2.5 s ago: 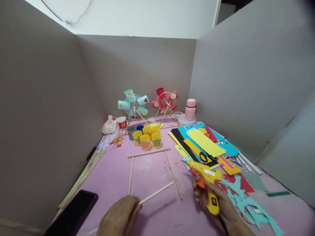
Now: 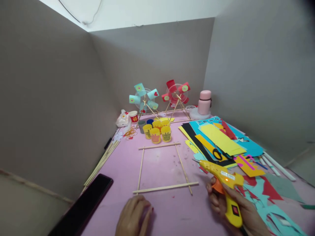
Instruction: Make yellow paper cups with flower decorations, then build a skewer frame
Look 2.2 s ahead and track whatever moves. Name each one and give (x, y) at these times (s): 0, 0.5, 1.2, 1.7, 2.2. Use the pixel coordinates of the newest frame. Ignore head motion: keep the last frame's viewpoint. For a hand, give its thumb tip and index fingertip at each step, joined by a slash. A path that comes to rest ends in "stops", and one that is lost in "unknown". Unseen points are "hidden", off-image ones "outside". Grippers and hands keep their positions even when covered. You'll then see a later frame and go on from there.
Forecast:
yellow hot glue gun: (228, 181) (222, 182) (219, 183) (218, 183) (221, 182)
left hand: (146, 211)/(144, 202) (137, 209)/(136, 191) (133, 194)/(134, 195) (129, 197)/(130, 199) (125, 200)/(127, 194)
right hand: (221, 184)/(213, 183) (215, 184)/(209, 184) (209, 184)/(207, 180) (207, 186)/(204, 181) (211, 183)/(208, 178)

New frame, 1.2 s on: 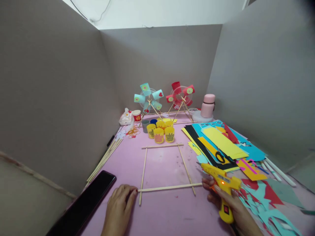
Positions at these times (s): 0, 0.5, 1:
left hand: (138, 190)/(138, 192) (134, 193)/(135, 196) (131, 196)/(132, 191)

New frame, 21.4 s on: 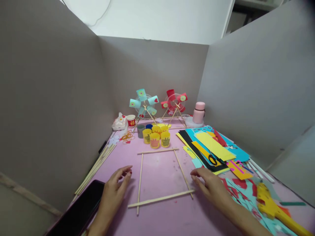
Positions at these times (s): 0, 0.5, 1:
left hand: (130, 174)/(130, 168) (133, 172)/(136, 176) (132, 175)/(136, 179)
right hand: (194, 176)/(191, 178) (186, 167)/(186, 173) (187, 166)/(187, 171)

